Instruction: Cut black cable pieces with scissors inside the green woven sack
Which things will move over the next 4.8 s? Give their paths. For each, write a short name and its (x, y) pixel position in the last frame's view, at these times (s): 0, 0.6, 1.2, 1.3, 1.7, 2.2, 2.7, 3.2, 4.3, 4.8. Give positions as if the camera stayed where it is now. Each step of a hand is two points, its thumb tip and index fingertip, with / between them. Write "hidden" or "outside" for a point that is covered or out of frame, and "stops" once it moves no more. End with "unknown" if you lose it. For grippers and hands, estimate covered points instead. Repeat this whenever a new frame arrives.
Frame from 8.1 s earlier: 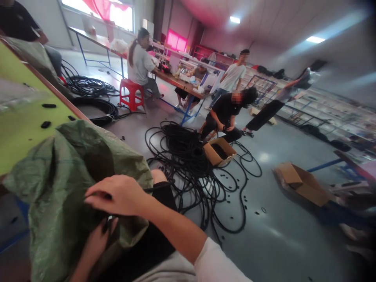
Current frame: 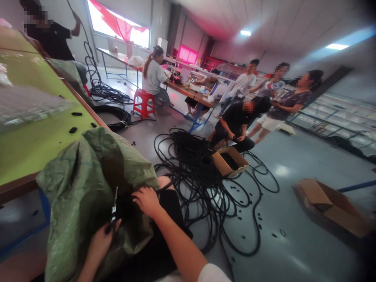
black-handled scissors: (114, 211) (119, 212) (120, 214) (120, 214) (120, 214) (121, 213) (121, 213) (121, 213) (117, 212) (122, 214)
left hand: (120, 221)/(117, 224) (123, 223)/(120, 223) (125, 225)/(123, 223) (125, 224)/(124, 223) (125, 224)/(124, 223) (125, 225)/(126, 225) (126, 223)/(124, 223) (125, 224)/(125, 225) (122, 220)/(121, 223) (126, 225)/(125, 225)

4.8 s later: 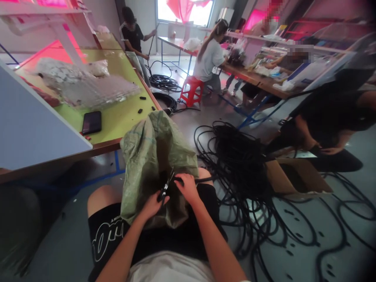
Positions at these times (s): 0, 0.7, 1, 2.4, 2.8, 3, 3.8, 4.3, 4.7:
right hand: (177, 180)/(176, 177) (181, 181)/(178, 178) (180, 181)/(178, 178) (177, 181)/(177, 179) (178, 180)/(177, 179) (178, 179)/(177, 179) (179, 179)/(179, 184) (179, 179)/(180, 184) (177, 180)/(177, 180)

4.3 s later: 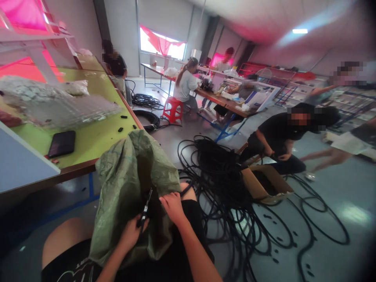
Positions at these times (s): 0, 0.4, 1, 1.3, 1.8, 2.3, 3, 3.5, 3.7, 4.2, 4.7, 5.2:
left hand: (148, 220)/(148, 220) (148, 220)/(147, 217) (148, 219)/(147, 217) (146, 219)/(144, 212) (146, 220)/(147, 219) (147, 220)/(147, 218) (148, 220)/(148, 222) (148, 221)/(148, 219) (150, 222)/(149, 221) (148, 219)/(148, 223) (149, 221)/(148, 219) (150, 222)/(148, 220)
right hand: (161, 198)/(163, 204) (159, 200)/(159, 199) (161, 199)/(162, 203) (161, 199)/(162, 203) (161, 199)/(162, 203) (162, 198)/(162, 203) (160, 199)/(160, 199) (158, 202)/(160, 201) (160, 200)/(162, 203) (160, 199)/(161, 201) (162, 196)/(161, 195) (164, 194)/(162, 193)

